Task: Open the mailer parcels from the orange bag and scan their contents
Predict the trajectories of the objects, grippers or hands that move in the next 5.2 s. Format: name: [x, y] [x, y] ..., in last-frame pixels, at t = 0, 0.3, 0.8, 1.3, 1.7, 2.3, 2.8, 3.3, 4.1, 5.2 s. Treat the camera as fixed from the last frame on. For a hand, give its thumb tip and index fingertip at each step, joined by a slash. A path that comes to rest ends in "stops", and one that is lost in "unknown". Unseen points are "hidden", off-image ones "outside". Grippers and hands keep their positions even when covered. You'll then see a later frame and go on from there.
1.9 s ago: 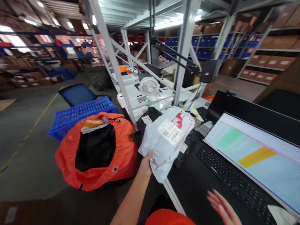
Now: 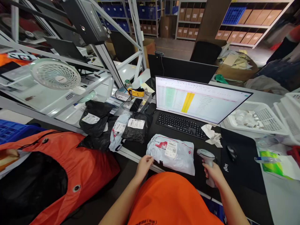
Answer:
light grey poly mailer with red and black print: [171, 154] [172, 153] [171, 154] [171, 154] [171, 153] [172, 154] [174, 149] [174, 149] [180, 145] [181, 153]
grey handheld barcode scanner: [208, 164] [187, 151] [205, 158] [209, 169] stops
thin black utility knife: hidden [221, 171] [221, 171] [221, 171] [221, 171] [221, 171] [221, 171] [222, 167] [191, 150] [231, 162]
left hand: [155, 157]/[153, 158] [157, 151]/[152, 146] [154, 153]/[149, 149] [153, 155]/[149, 154] [153, 156]/[148, 154] [154, 161]/[148, 155] [156, 160]/[155, 149] [159, 153]/[160, 150] [165, 147]/[167, 147] [173, 156]/[173, 158]
right hand: [201, 163]/[201, 161] [184, 155]/[186, 156] [201, 159]/[202, 159] [207, 166]/[214, 162] [196, 141]/[197, 136] [197, 141]/[197, 135] [228, 171]/[234, 171] [219, 175]/[222, 171] [197, 160]/[192, 151] [228, 166]/[229, 162]

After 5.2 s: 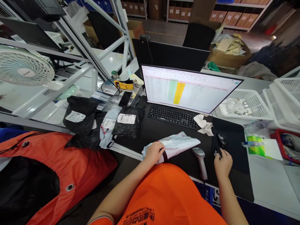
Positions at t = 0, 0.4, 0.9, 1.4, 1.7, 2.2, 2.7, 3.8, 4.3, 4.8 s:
light grey poly mailer with red and black print: [172, 145] [171, 142] [170, 141] [166, 137] [163, 139] [162, 142] [159, 140] [158, 140] [158, 143] [158, 145]
thin black utility knife: [219, 151] [218, 157] [218, 157] [218, 157] [218, 157] [221, 156] [206, 156] [160, 154] [179, 148] [189, 146]
left hand: [164, 148]/[165, 150] [164, 146]/[163, 149] [162, 146]/[162, 149] [157, 141]/[157, 143] [157, 148]/[157, 144] [145, 158]/[142, 165] [141, 152]/[143, 154] [150, 146]/[150, 143] [144, 146]/[146, 145] [141, 148]/[144, 145]
right hand: [217, 153]/[218, 149] [166, 152]/[165, 148] [165, 151]/[165, 151] [172, 152]/[173, 153] [217, 152]/[219, 150] [222, 164]/[225, 162] unknown

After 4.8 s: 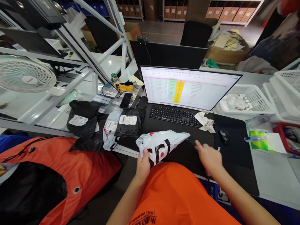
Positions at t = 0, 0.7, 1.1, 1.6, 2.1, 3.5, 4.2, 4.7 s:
light grey poly mailer with red and black print: [161, 144] [164, 141] [162, 141] [158, 144] [162, 149] [162, 152] [161, 146] [165, 146]
thin black utility knife: [192, 144] [228, 156] stops
left hand: [144, 148]/[146, 145] [145, 142]/[149, 138] [142, 143]/[148, 139] [135, 146]/[142, 141] [136, 144]/[143, 141] [155, 150]/[156, 153] [150, 140]/[150, 141] [165, 139]/[163, 139]
right hand: [200, 149]/[197, 143] [206, 145]/[203, 141] [160, 157]/[157, 147] [151, 168]/[153, 162] [151, 167]/[152, 166] [161, 164]/[162, 162] [173, 148]/[172, 146] [173, 138]/[173, 135]

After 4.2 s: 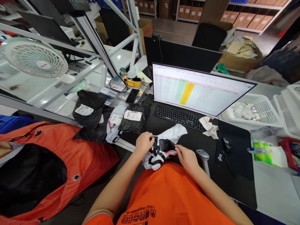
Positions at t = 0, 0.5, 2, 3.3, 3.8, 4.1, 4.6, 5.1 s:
light grey poly mailer with red and black print: [164, 146] [168, 146] [158, 138] [162, 142] [161, 143] [162, 144] [167, 146] [166, 145]
left hand: [154, 138]/[153, 139] [168, 139]/[166, 138] [160, 150]/[159, 139] [150, 153]/[146, 140] [146, 152]/[144, 145] [145, 158]/[148, 147] [147, 151]/[149, 145] [151, 142]/[154, 136]
right hand: [176, 149]/[175, 146] [177, 139]/[177, 136] [168, 142]/[163, 139] [163, 153]/[154, 144] [157, 154]/[151, 147] [154, 155]/[149, 145] [162, 157]/[153, 149] [160, 157]/[155, 148]

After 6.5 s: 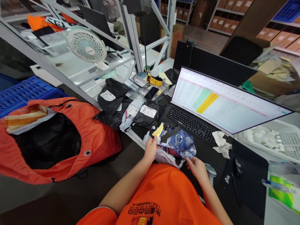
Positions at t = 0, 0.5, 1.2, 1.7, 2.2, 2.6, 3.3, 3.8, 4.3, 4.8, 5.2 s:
blue-purple patterned garment with yellow tag: [178, 143] [183, 140] [180, 148] [189, 157] [188, 153] [191, 156] [188, 154] [192, 149] [191, 148] [187, 152] [191, 162]
left hand: [156, 135]/[159, 134] [172, 136]/[173, 137] [174, 144]/[172, 151] [181, 142]/[177, 149] [182, 133]/[185, 133] [184, 133]/[181, 134] [190, 141]/[189, 133] [194, 141]/[191, 147] [191, 143]/[190, 148] [189, 150]/[189, 149] [191, 169]/[185, 170]
right hand: [186, 157]/[188, 163] [175, 148]/[173, 140] [181, 144]/[179, 144] [190, 142]/[187, 142] [189, 142]/[189, 137] [189, 141]/[190, 136] [195, 134]/[190, 134] [210, 136]/[205, 139] [206, 140]/[201, 143] [192, 149]/[194, 155] [197, 166]/[198, 174]

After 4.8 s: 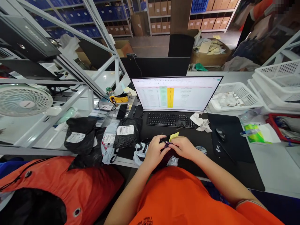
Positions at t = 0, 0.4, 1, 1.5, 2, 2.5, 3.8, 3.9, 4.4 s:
blue-purple patterned garment with yellow tag: [167, 151] [172, 158] [172, 153] [166, 149] [165, 150] [170, 154] [169, 151] [168, 152] [168, 159]
left hand: [169, 148]/[169, 146] [173, 165]/[170, 168] [170, 158]/[166, 165] [167, 152]/[167, 156] [169, 154]/[167, 155] [168, 158]/[164, 163] [167, 155]/[167, 155] [167, 156]/[166, 157] [170, 168]/[162, 170]
right hand: [169, 145]/[174, 149] [175, 160]/[181, 164] [181, 150]/[191, 154] [185, 161]/[183, 156] [174, 150]/[178, 154] [177, 152]/[183, 158] [174, 154]/[181, 153] [173, 154]/[181, 155] [177, 166]/[189, 166]

